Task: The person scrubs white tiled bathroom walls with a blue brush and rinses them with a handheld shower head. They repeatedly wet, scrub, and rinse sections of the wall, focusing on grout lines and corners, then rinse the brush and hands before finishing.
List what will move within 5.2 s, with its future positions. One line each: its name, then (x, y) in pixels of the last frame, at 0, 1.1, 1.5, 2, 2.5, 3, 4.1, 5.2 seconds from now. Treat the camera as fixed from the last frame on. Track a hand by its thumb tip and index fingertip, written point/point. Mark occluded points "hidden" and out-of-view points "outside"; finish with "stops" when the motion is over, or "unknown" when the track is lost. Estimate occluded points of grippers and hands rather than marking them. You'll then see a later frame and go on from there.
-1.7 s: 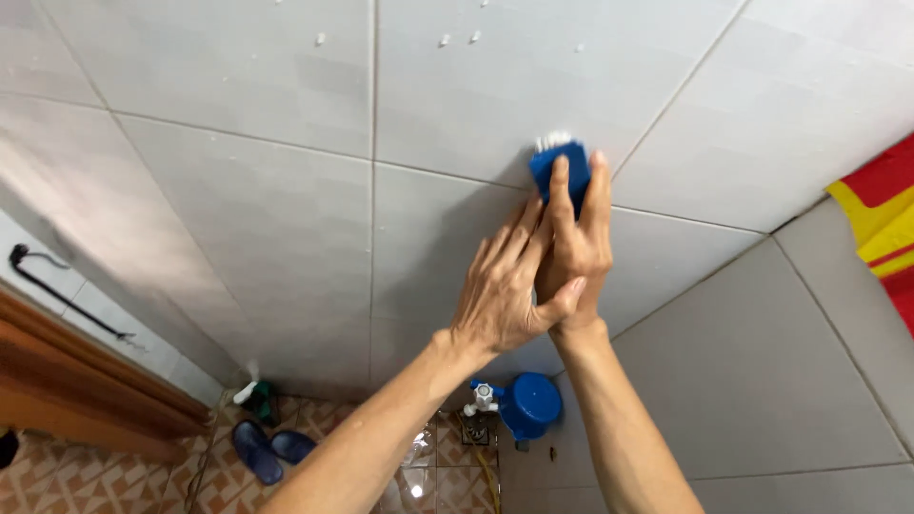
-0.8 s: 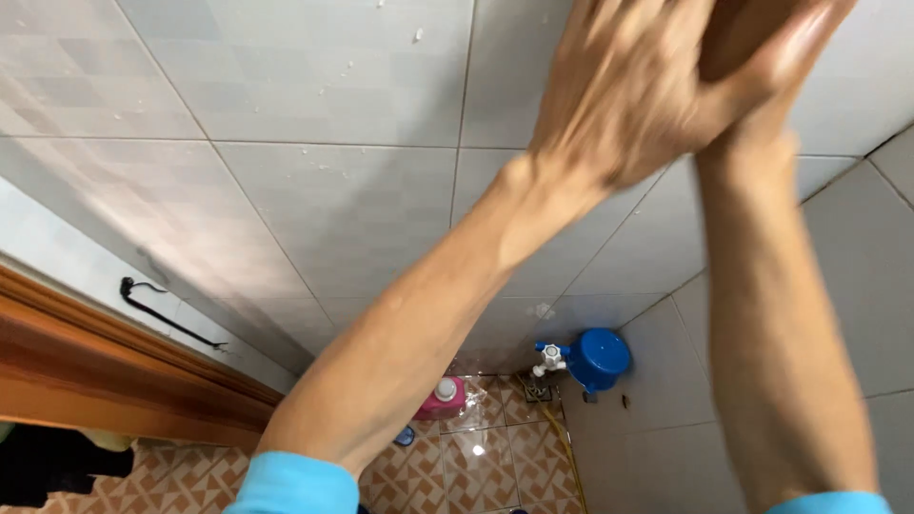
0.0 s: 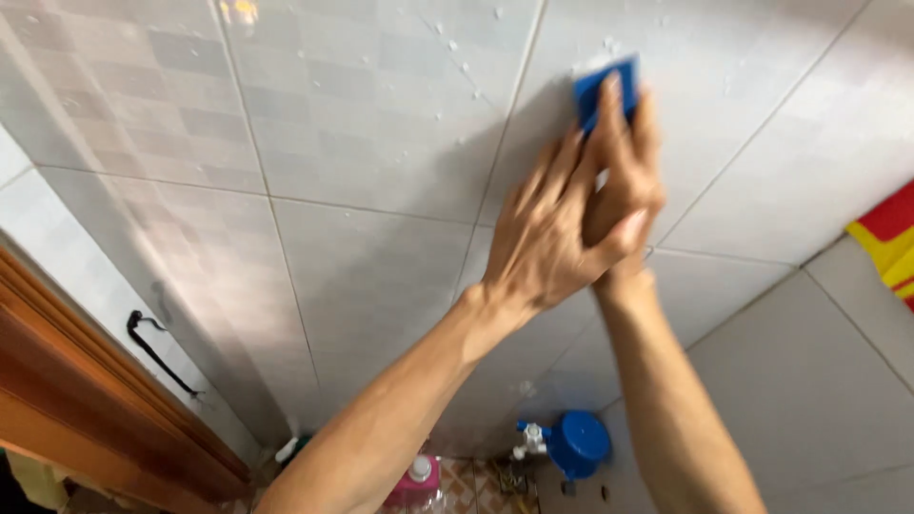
blue scrub brush with white bristles: (606, 93) (538, 92) (513, 54) (436, 231) outside (338, 228) (244, 212) (111, 192)
left hand: (638, 229)/(598, 144) (583, 223)/(546, 138) (543, 184)/(514, 100) (474, 313)/(445, 250) (492, 110)/(445, 7) (363, 316)/(349, 255) (281, 294)/(260, 225) (136, 272)/(129, 207)
right hand: (595, 142)/(615, 92) (537, 147)/(535, 93) (521, 103)/(525, 49) (443, 258)/(438, 223) outside (340, 254)/(332, 223) (269, 238)/(240, 202) (133, 224)/(100, 186)

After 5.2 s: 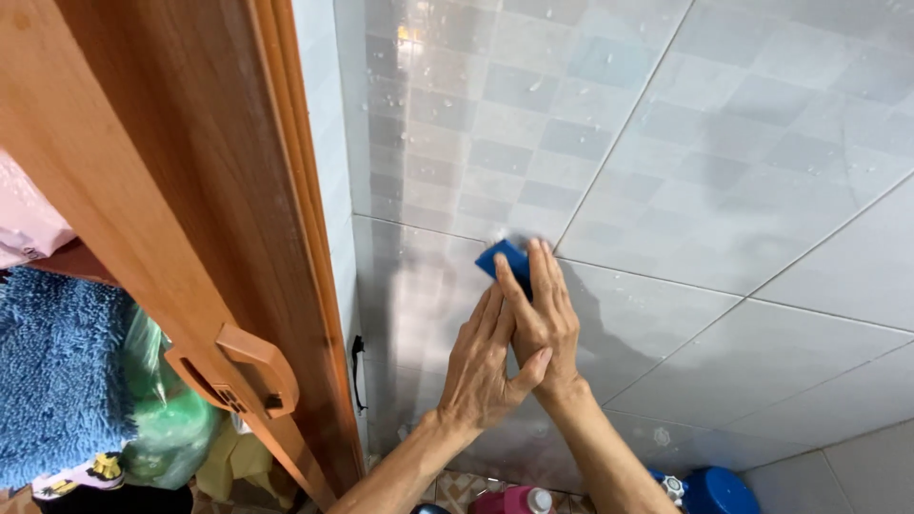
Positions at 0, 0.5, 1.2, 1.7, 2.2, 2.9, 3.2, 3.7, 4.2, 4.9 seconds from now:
blue scrub brush with white bristles: (504, 263) outside (413, 203) (360, 178) (558, 259) outside outside outside (911, 431) (897, 433)
left hand: (549, 349)/(516, 278) (618, 99)/outside (463, 292)/(426, 217) (374, 291)/(378, 244) (509, 326)/(507, 297) (869, 409)/(825, 364) outside outside outside/(877, 428) (891, 426)/(843, 433)
right hand: (501, 290)/(501, 258) outside (424, 234)/(407, 198) (373, 205)/(356, 172) (542, 277)/(588, 252) (879, 350)/outside outside outside (884, 425)/outside (896, 425)/(911, 446)

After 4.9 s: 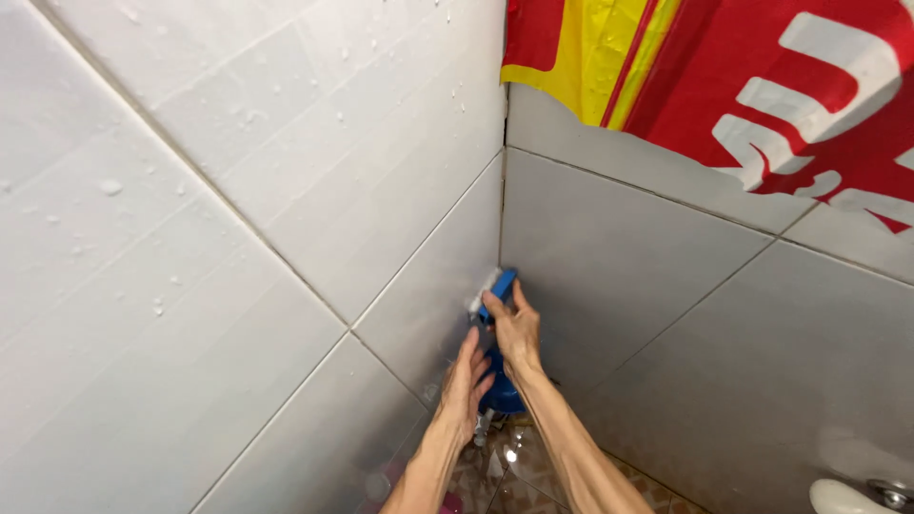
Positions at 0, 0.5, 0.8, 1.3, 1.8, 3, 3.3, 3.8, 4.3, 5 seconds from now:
blue scrub brush with white bristles: (496, 293) (498, 268) (483, 347) (493, 283) (488, 215) (477, 247) (463, 340) (448, 377) (405, 305) (435, 418)
left hand: (474, 335)/(473, 337) (483, 285)/(490, 283) (481, 367)/(477, 366) (475, 311)/(488, 299) (456, 264)/(470, 244) (442, 305)/(448, 286) (444, 372)/(444, 369) (438, 405)/(445, 404) (387, 394)/(390, 349) (408, 431)/(413, 423)
right hand: (485, 298)/(514, 281) (489, 312)/(514, 299) (480, 348)/(500, 340) (486, 292)/(518, 272) (498, 288)/(534, 266) (488, 333)/(525, 314) (460, 372)/(498, 351) (436, 387)/(476, 361) (384, 353)/(459, 267) (428, 423)/(464, 399)

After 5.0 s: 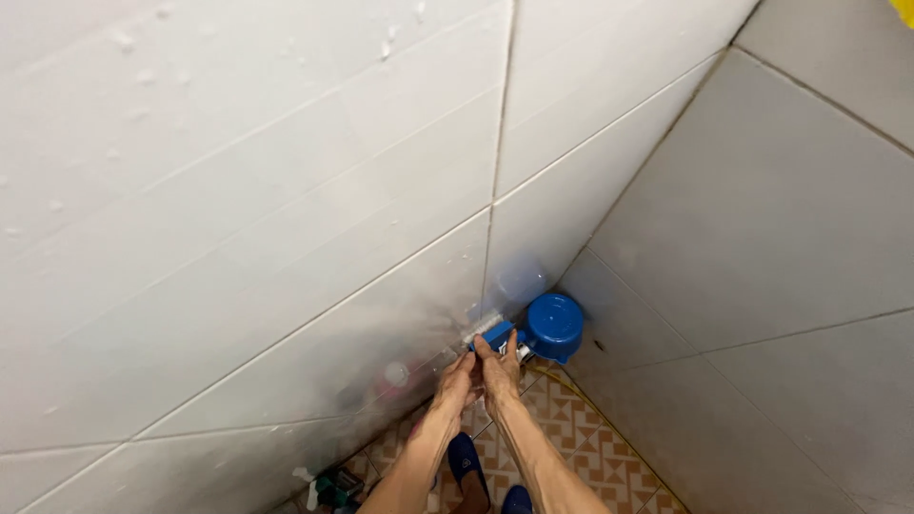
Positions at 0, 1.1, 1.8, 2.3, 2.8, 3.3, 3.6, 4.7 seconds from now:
blue scrub brush with white bristles: (490, 336) (487, 310) (460, 342) (388, 327) (433, 377) (369, 384) (322, 382) (396, 322)
left hand: (468, 337)/(469, 332) (454, 349)/(458, 330) (429, 381)/(430, 369) (332, 403)/(381, 357) (418, 398)/(419, 394) (306, 448)/(359, 382) (242, 475)/(324, 389) (215, 504)/(283, 431)
right hand: (478, 337)/(517, 328) (460, 328)/(530, 293) (443, 351)/(499, 329) (336, 370)/(470, 285) (414, 377)/(463, 360) (311, 423)/(436, 354) (263, 435)/(406, 351) (416, 383)/(476, 365)

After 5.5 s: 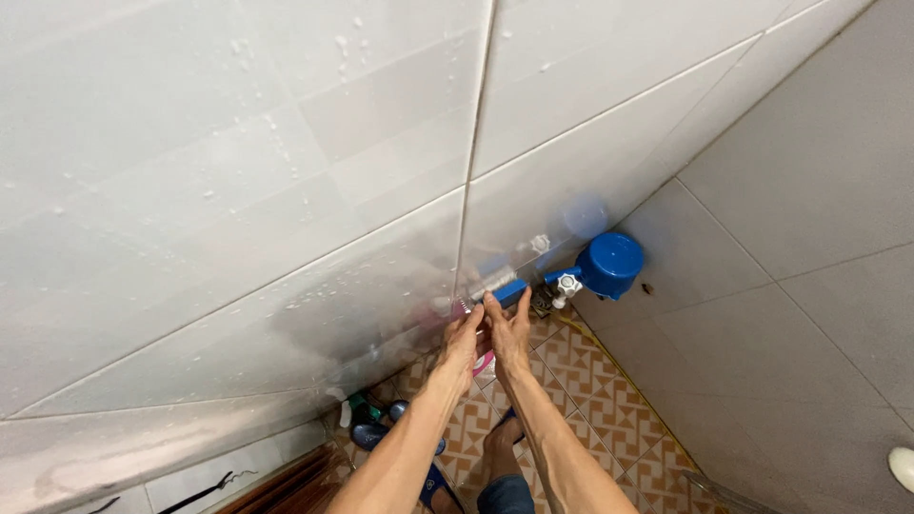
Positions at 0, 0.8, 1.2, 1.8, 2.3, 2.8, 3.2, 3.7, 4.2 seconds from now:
blue scrub brush with white bristles: (498, 291) (522, 203) (472, 300) (470, 298) (377, 333) (464, 287) (474, 279) (428, 337) (429, 343)
left hand: (483, 302)/(488, 309) (428, 304)/(464, 251) (429, 347)/(435, 341) (431, 355)/(417, 332) (385, 421)/(319, 344) (460, 355)/(400, 311) (482, 333)/(410, 306) (412, 353)/(417, 346) (414, 351)/(420, 355)
right hand: (482, 283)/(531, 278) (458, 260)/(611, 181) (448, 311)/(511, 295) (431, 318)/(516, 279) (396, 312)/(402, 287) (536, 289)/(522, 252) (536, 253)/(491, 290) (450, 325)/(455, 335) (446, 333)/(458, 339)

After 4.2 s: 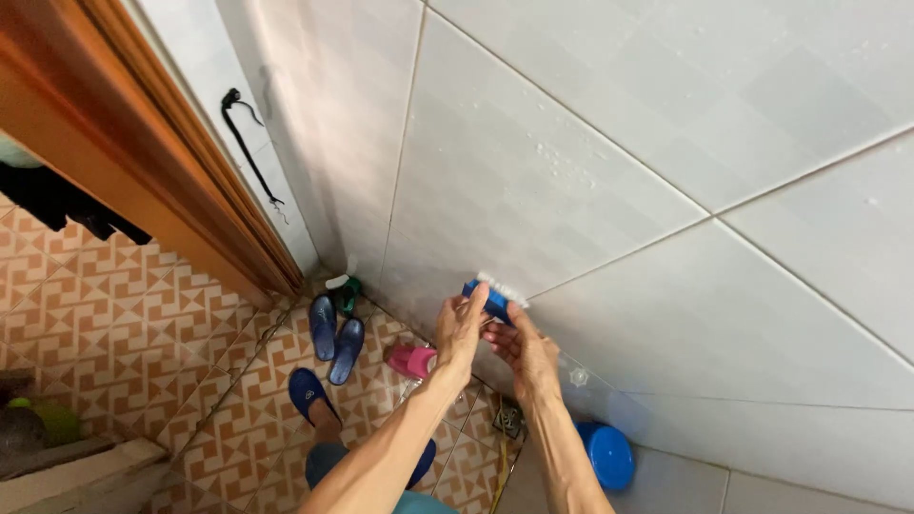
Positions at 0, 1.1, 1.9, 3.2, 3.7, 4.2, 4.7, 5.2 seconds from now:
blue scrub brush with white bristles: (494, 298) (469, 269) (543, 214) (559, 230) (514, 211) (538, 212) (571, 258) (488, 180)
left hand: (491, 285)/(475, 299) (461, 256)/(450, 267) (540, 207)/(506, 198) (569, 222)/(534, 205) (536, 191)/(492, 183) (560, 195)/(508, 186) (595, 244)/(542, 233) (487, 160)/(457, 169)
right hand: (513, 307)/(505, 324) (485, 280)/(471, 299) (566, 249)/(531, 274) (580, 266)/(539, 278) (540, 239)/(508, 258) (555, 242)/(524, 257) (603, 274)/(565, 290) (506, 204)/(491, 232)

